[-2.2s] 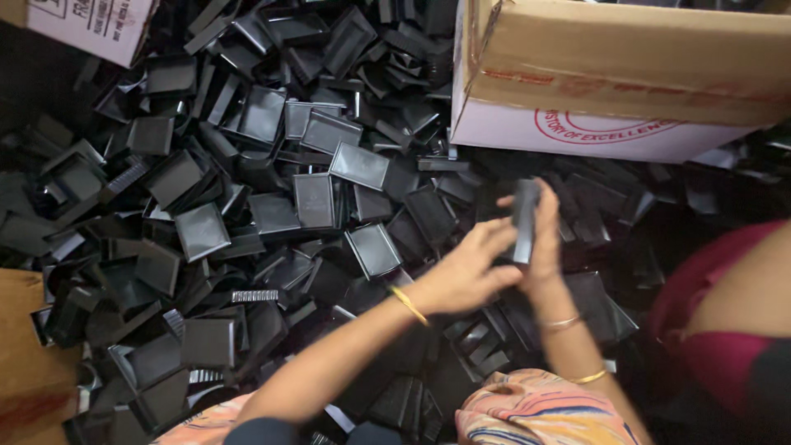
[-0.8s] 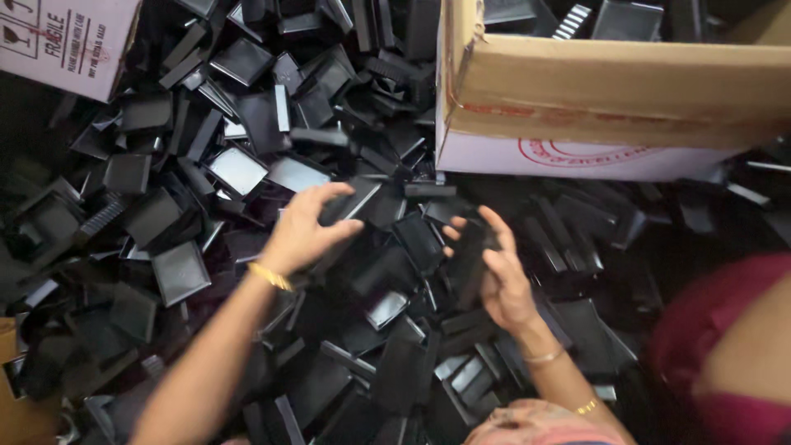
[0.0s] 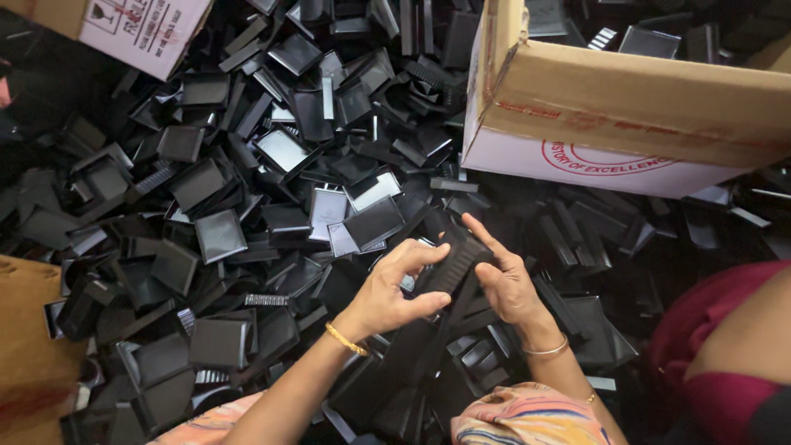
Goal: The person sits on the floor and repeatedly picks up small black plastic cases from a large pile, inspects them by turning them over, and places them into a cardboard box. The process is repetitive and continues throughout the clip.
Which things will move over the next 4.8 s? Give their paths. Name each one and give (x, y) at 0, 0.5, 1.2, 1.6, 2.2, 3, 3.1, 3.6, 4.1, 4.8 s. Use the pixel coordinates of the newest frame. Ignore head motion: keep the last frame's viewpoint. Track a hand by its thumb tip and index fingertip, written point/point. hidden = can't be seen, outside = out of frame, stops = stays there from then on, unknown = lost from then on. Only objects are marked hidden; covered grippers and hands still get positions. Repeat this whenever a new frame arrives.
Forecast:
black plastic case half: (465, 253) (475, 231) hidden hidden hidden hidden hidden hidden hidden hidden
black ribbed plastic case half: (441, 274) (442, 247) hidden hidden hidden hidden hidden hidden hidden hidden
black plastic case half: hidden hidden (425, 248) (414, 259) (428, 257) (456, 253) (458, 260) (472, 233) hidden hidden
black ribbed plastic case half: hidden hidden hidden hidden (338, 246) (423, 269) (423, 275) (442, 260) hidden hidden
left hand: (447, 303)/(447, 251) (452, 268)/(437, 238) (186, 280)/(166, 272) (192, 263)/(187, 255) (336, 271)/(331, 230) (442, 309)/(431, 252) (443, 308)/(432, 259) (436, 287)/(421, 242) (274, 204)/(273, 203) (347, 277)/(351, 237)
right hand: (475, 267)/(465, 221) (490, 239)/(479, 212) (443, 292)/(417, 259) (432, 288)/(421, 267) (449, 315)/(411, 276) (454, 298)/(449, 214) (456, 302)/(449, 215) (475, 250)/(473, 205) (555, 126)/(581, 101) (417, 267)/(401, 218)

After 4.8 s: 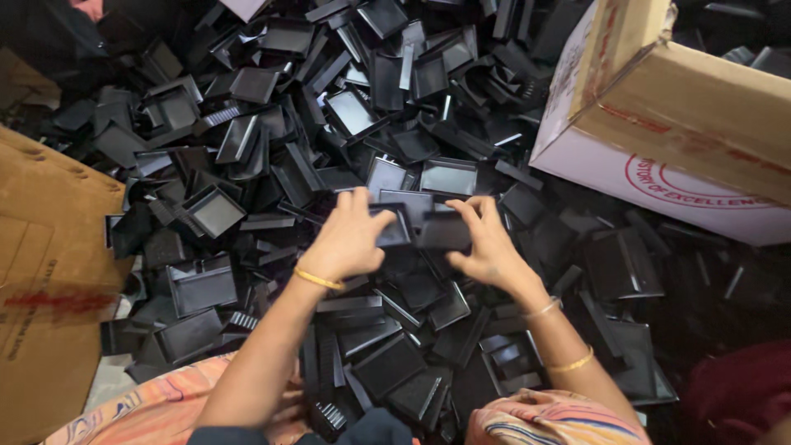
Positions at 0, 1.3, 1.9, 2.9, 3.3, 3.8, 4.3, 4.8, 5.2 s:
black plastic case half: (445, 230) (570, 189) hidden hidden hidden hidden hidden hidden hidden
black ribbed plastic case half: (388, 225) (513, 181) hidden hidden hidden hidden hidden hidden hidden
black plastic case half: hidden hidden hidden (435, 264) (481, 237) (509, 222) (626, 153) hidden hidden
black ribbed plastic case half: hidden hidden hidden (400, 217) (440, 222) (478, 252) (583, 147) hidden hidden
left hand: (383, 253)/(396, 215) (448, 244)/(441, 202) (319, 261)/(315, 248) (417, 254)/(401, 229) (438, 249)/(437, 208) (477, 299)/(481, 235) (440, 218)/(437, 178) (220, 123)/(190, 94) (247, 133)/(239, 133)
right hand: (454, 259)/(449, 206) (580, 208)/(594, 192) (429, 285)/(440, 266) (454, 265)/(450, 254) (476, 251)/(499, 203) (503, 250)/(518, 193) (631, 182)/(644, 168) (439, 239)/(450, 209) (448, 249)/(455, 232)

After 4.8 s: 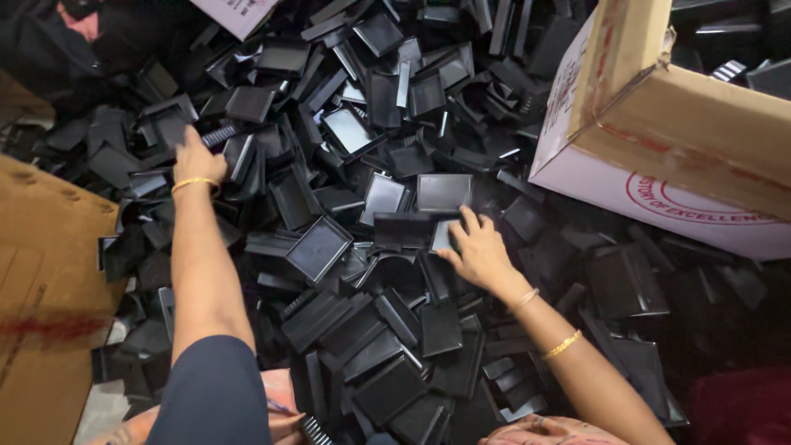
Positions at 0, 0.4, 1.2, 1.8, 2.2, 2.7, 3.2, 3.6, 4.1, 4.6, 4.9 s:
black plastic case half: hidden (440, 236) (492, 277) (481, 252) (510, 248) (499, 265) (501, 264) (529, 261) hidden hidden hidden
black ribbed plastic case half: hidden hidden (222, 156) (398, 196) (472, 249) (474, 279) (479, 281) (483, 265) hidden hidden hidden
black ribbed plastic case half: hidden hidden hidden hidden (283, 190) (283, 190) (283, 190) (283, 190) (274, 186) (311, 177) (447, 212)
left hand: (216, 141)/(186, 113) (243, 150)/(235, 150) (249, 178)/(218, 145) (402, 228)/(393, 185) (462, 296)/(472, 243) (465, 317)/(478, 262) (480, 320)/(495, 257) (471, 279)/(476, 247) (283, 180)/(266, 171) (328, 201)/(298, 181) (452, 241)/(432, 210)
right hand: (439, 254)/(449, 224) (448, 265)/(455, 247) (490, 302)/(503, 252) (492, 265)/(516, 206) (500, 292)/(544, 205) (514, 272)/(545, 205) (518, 273)/(550, 215) (525, 272)/(528, 241) (565, 223)/(605, 209) (513, 235)/(546, 230) (511, 229)/(540, 197)

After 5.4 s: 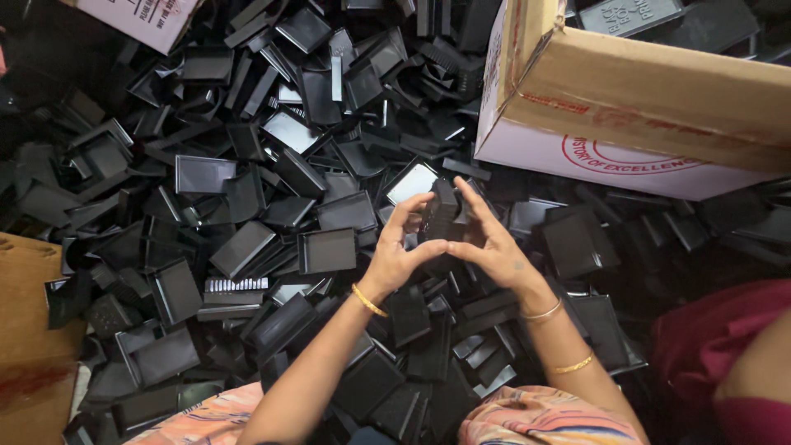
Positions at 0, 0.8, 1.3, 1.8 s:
black ribbed plastic case half: (435, 210) (437, 241) (435, 223) (528, 147)
black plastic case half: (462, 216) (454, 224) (471, 211) (576, 140)
left hand: (443, 247)/(429, 196) (440, 267)/(440, 217) (436, 245)/(424, 209) (396, 222)/(390, 188)
right hand: (449, 251)/(459, 182) (448, 251)/(451, 188) (479, 219)/(473, 198) (563, 157)/(580, 139)

